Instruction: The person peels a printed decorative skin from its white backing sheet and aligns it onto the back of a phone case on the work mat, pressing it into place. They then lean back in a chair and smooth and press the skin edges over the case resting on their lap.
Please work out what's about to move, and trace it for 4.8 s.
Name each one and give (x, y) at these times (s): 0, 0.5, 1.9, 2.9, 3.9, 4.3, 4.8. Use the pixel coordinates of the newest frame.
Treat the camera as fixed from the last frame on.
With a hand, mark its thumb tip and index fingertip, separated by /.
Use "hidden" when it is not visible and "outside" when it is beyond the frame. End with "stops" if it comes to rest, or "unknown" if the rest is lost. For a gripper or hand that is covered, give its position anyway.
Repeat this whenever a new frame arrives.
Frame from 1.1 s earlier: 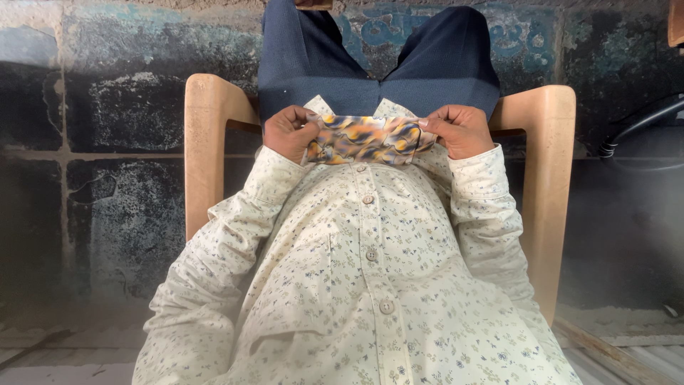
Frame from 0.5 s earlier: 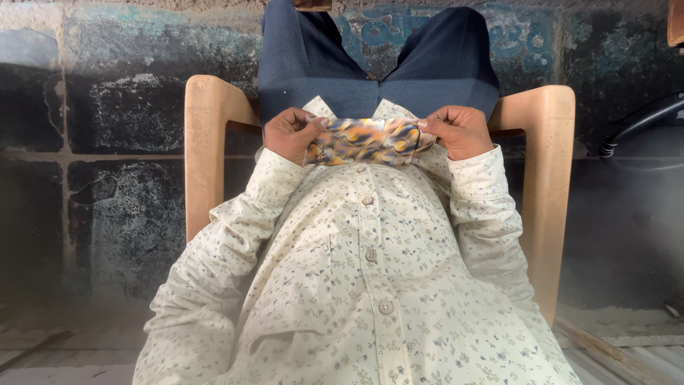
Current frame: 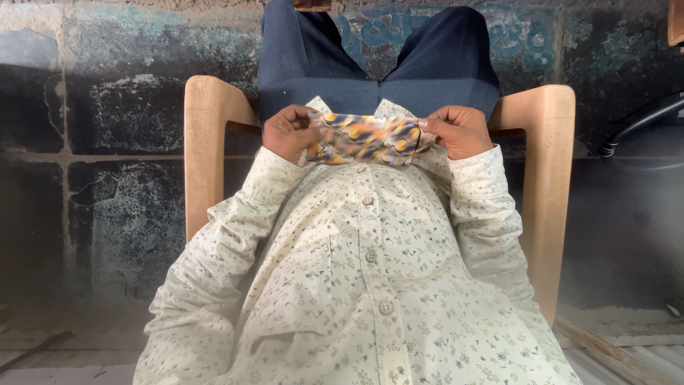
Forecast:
left hand: (322, 126)/(321, 115) (320, 124)/(319, 119) (320, 122)/(315, 125) (318, 122)/(314, 125) (319, 124)/(310, 116) (335, 128)/(333, 112) (352, 125)/(333, 125)

